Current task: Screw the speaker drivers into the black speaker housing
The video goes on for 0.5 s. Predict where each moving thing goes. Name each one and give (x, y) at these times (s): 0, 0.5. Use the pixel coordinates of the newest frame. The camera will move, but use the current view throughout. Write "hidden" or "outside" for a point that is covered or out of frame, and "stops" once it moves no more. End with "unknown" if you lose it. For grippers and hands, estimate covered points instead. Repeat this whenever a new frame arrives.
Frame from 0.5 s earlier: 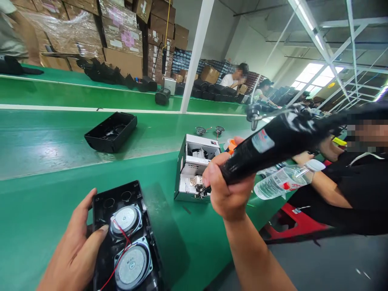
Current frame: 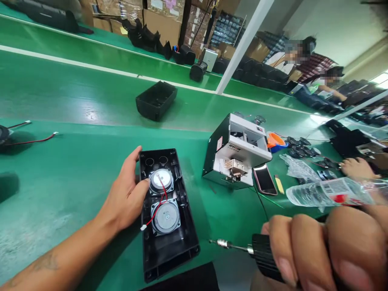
black electric screwdriver: (323, 186) (270, 245)

